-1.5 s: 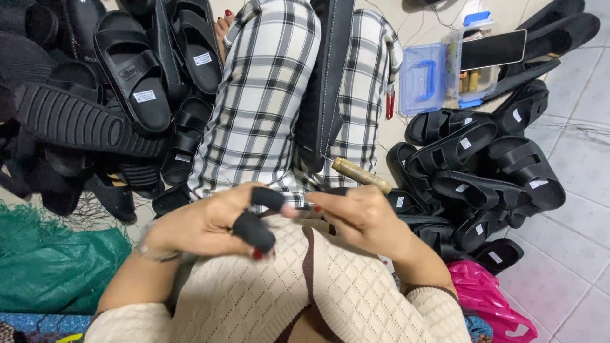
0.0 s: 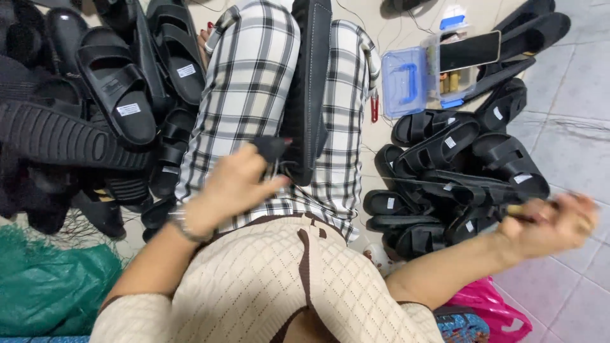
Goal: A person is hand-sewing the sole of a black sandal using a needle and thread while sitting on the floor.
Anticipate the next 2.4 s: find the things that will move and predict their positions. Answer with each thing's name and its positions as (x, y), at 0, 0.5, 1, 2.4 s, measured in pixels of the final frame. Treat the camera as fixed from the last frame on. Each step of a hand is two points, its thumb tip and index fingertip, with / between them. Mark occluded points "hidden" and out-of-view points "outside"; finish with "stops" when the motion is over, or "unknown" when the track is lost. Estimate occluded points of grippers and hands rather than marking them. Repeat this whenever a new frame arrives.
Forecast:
wooden-handled sewing awl: (529, 211) (368, 187) (553, 183) hidden
thin sewing thread: (357, 178) (271, 165) (334, 179) hidden
right hand: (575, 208)/(586, 200) (349, 181)/(348, 174) (526, 183)/(554, 161) (335, 175)/(321, 163)

